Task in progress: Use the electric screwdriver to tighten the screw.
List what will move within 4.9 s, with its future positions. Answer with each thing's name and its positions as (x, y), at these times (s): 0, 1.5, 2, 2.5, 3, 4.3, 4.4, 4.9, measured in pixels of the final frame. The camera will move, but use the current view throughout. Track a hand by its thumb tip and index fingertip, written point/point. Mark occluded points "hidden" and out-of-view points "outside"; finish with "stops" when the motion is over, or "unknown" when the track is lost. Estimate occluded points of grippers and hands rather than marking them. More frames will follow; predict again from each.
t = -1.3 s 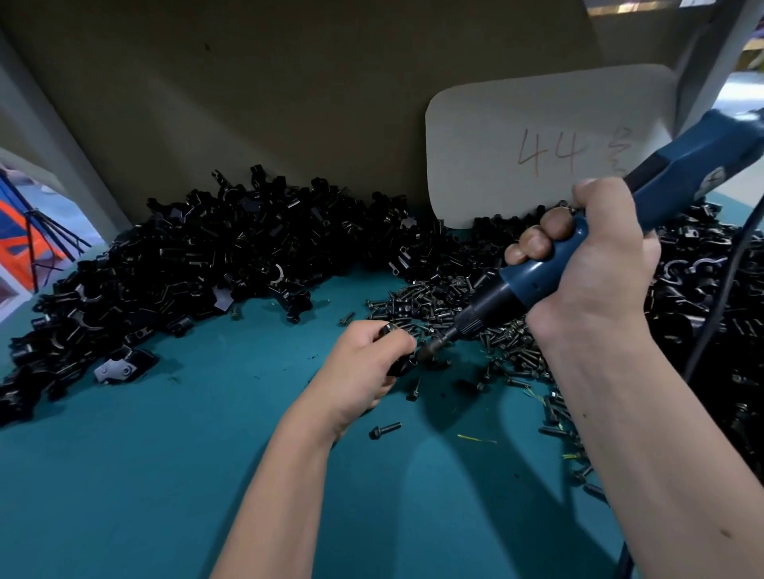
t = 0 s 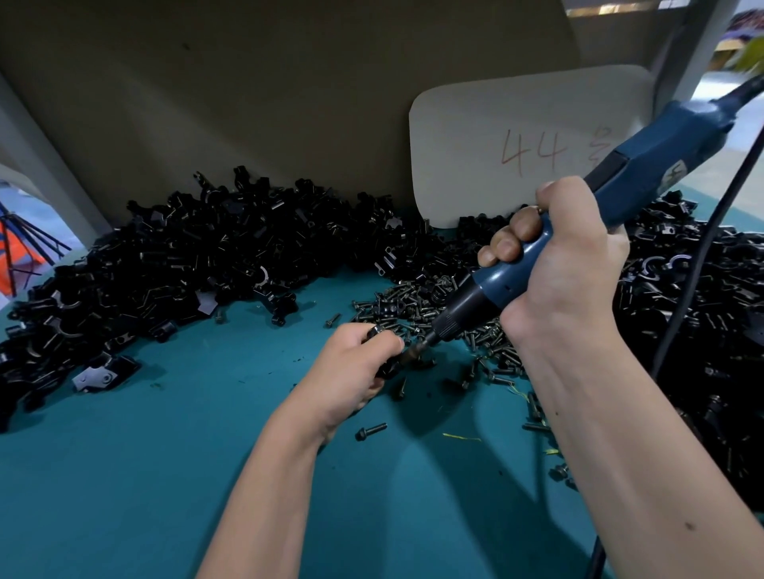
blue electric screwdriver: (561, 233) (557, 262) (546, 272) (551, 268) stops
assembled black ring clamp: (384, 353) (358, 343) (375, 348) (381, 344) stops
left hand: (401, 340)/(380, 350) (391, 334)/(350, 356) (404, 355)/(377, 365) (403, 351)/(383, 357) (410, 345)/(382, 356) (414, 339)/(372, 360) (415, 344)/(381, 360) (405, 336)/(374, 355)
right hand: (528, 201)/(555, 213) (578, 184)/(579, 220) (551, 214)/(562, 241) (549, 215)/(564, 237) (548, 212)/(564, 234) (550, 206)/(560, 228) stops

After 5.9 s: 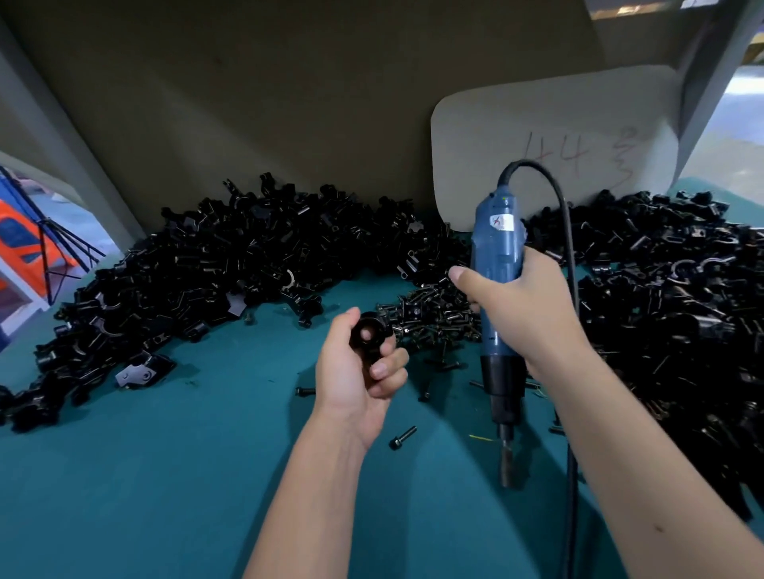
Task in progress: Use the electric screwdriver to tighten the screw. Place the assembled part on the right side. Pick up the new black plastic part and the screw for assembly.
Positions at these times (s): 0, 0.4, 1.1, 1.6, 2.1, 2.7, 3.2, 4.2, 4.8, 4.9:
blue electric screwdriver: (501, 322) (484, 363) (462, 402) stops
assembled black ring clamp: (369, 339) (385, 340) (493, 310) hidden hidden hidden hidden hidden hidden hidden
black curved clamp cap: hidden hidden hidden hidden hidden hidden hidden (448, 299) (441, 282) (444, 275)
left hand: (360, 310)/(365, 337) (379, 310)/(381, 343) (470, 261)/(476, 289) outside/(762, 289) (684, 236)/(687, 281) (625, 225)/(627, 267) (309, 323)/(311, 281) (409, 325)/(392, 297) (396, 323)/(396, 289) (388, 316)/(393, 284)
right hand: (452, 267)/(480, 272) (452, 283)/(488, 303) (479, 271)/(466, 285) outside (714, 270)/(647, 263) (713, 205)/(728, 200) (402, 307)/(426, 299) (454, 282)/(446, 272) (450, 271)/(435, 267) (460, 263)/(438, 260)

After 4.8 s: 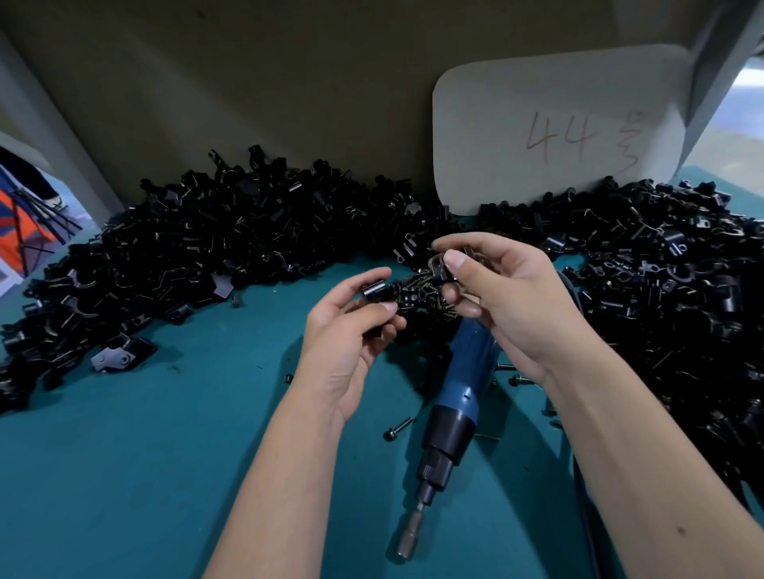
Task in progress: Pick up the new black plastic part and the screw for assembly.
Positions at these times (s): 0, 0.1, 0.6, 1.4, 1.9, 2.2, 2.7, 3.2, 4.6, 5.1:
black clamp body: (381, 298) (379, 296) (392, 307) (390, 300) (376, 303) (365, 300) (270, 285) (323, 295) (317, 301) (339, 307)
black curved clamp cap: (443, 267) (446, 260) (435, 257) (405, 288) (393, 289) (383, 286) (278, 267) (336, 280) (329, 283) (354, 289)
small dark screw: hidden hidden hidden hidden hidden hidden hidden (380, 231) (307, 268) (331, 270)
left hand: (393, 309)/(394, 273) (384, 302)/(390, 268) (398, 301)/(398, 275) (393, 295)/(395, 278) (384, 293)/(381, 278) (365, 282)/(369, 270) (264, 265)/(265, 269) (324, 274)/(321, 274) (319, 278)/(321, 286) (339, 286)/(351, 292)
right hand: (452, 256)/(438, 251) (464, 247)/(440, 244) (439, 283)/(437, 236) (413, 303)/(404, 264) (399, 302)/(394, 270) (396, 293)/(392, 260) (357, 297)/(329, 284) (385, 216)/(371, 219) (365, 279)/(366, 279) (387, 235)/(378, 235)

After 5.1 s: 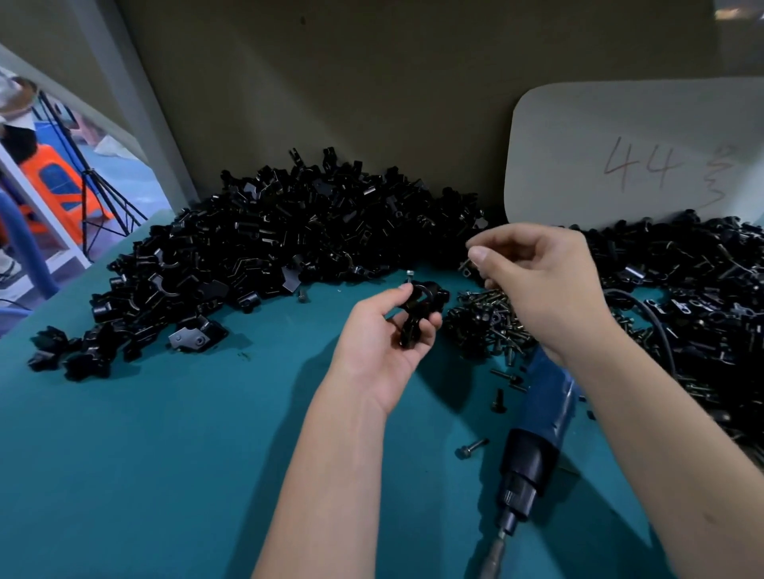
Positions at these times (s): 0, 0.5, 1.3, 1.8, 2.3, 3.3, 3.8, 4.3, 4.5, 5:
black clamp body: (414, 314) (441, 326) (466, 320) (473, 316) (464, 312) (483, 312) (481, 317) (479, 316) (481, 314) (451, 319)
black curved clamp cap: (432, 298) (460, 314) (482, 308) (493, 304) (484, 299) (502, 309) (501, 311) (498, 313) (496, 311) (465, 302)
small dark screw: (411, 277) (450, 292) (468, 285) (473, 279) (462, 273) hidden hidden hidden hidden hidden
small dark screw: (470, 254) (472, 299) (489, 294) (500, 279) (493, 273) (484, 280) (485, 281) (479, 283) (476, 281) (466, 281)
left hand: (417, 293)/(428, 301) (445, 303)/(455, 308) (472, 304)/(484, 300) (477, 301)/(495, 294) (468, 295)/(481, 288) (500, 302)/(502, 284) (499, 303)/(501, 287) (490, 308)/(494, 291) (488, 304)/(488, 288) (457, 280)/(475, 287)
right hand: (475, 248)/(469, 246) (475, 296)/(473, 298) (492, 291)/(503, 299) (504, 275)/(501, 289) (499, 274)/(495, 278) (488, 285)/(493, 280) (489, 274)/(497, 281) (487, 274)/(488, 284) (485, 269)/(489, 287) (476, 283)/(472, 282)

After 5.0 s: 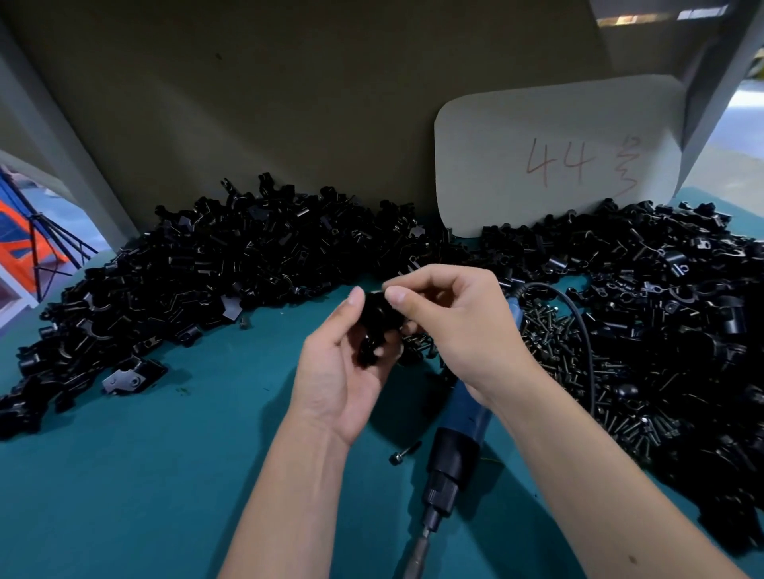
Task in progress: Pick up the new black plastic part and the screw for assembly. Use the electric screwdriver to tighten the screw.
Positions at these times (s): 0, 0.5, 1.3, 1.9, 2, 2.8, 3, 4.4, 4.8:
blue electric screwdriver: (462, 421) (462, 421) (446, 426) (520, 301) (529, 270) (569, 269) (581, 266) (601, 246) (580, 257)
black clamp body: (371, 331) (371, 338) (360, 339) (351, 327) (358, 325) (372, 331) (377, 337) (389, 341) (406, 347)
black curved clamp cap: (383, 313) (377, 321) (369, 323) (359, 317) (367, 319) hidden hidden hidden hidden
small dark screw: (381, 293) (375, 298) (366, 303) hidden hidden hidden hidden hidden hidden
left hand: (371, 293)/(393, 297) (369, 293)/(386, 319) (361, 303)/(365, 325) (349, 300)/(344, 325) (357, 299)/(347, 324) (397, 329)/(367, 351) (402, 337)/(370, 357) (421, 331)/(396, 361) (441, 341)/(417, 367)
right hand: (391, 293)/(385, 294) (424, 267)/(474, 301) (418, 344)/(500, 320) (502, 240)/(508, 267) (532, 203)/(532, 229) (573, 194)/(583, 215) (591, 192)/(604, 213) (633, 149)/(635, 181) (587, 181)/(603, 208)

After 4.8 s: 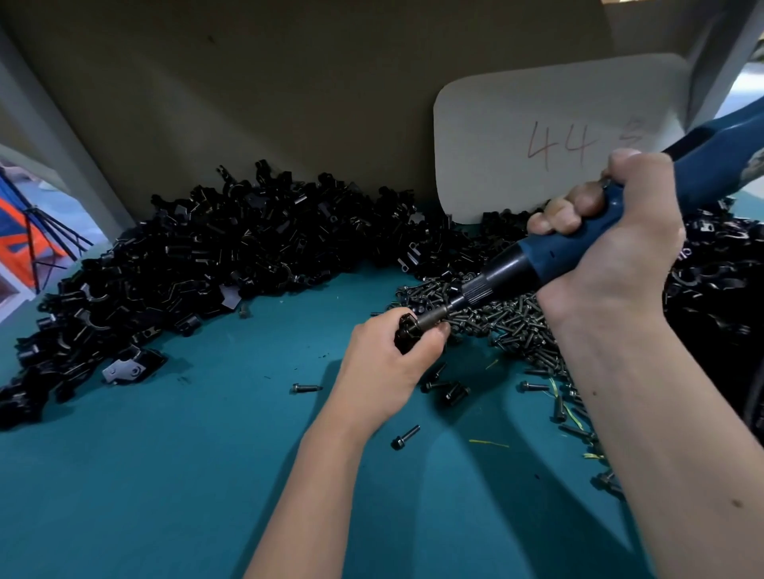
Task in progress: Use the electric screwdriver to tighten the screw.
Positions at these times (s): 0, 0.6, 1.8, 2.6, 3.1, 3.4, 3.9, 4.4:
blue electric screwdriver: (585, 236) (584, 243) (565, 247) (575, 240) (643, 207) (591, 219) (571, 226) (568, 223)
black clamp body: (407, 333) (406, 328) (389, 331) (404, 336) (391, 340) (395, 346) (398, 350) (400, 351)
left hand: (442, 326)/(418, 352) (428, 332)/(408, 344) (409, 331)/(389, 349) (427, 337)/(413, 347) (416, 332)/(411, 346) (401, 327)/(387, 339) (409, 337)/(402, 349) (411, 338)/(401, 351)
right hand: (592, 159)/(608, 187) (591, 185)/(608, 202) (569, 187)/(581, 210) (579, 176)/(598, 196) outside (580, 148)/(595, 180) (554, 171)/(578, 194) (539, 176)/(564, 199)

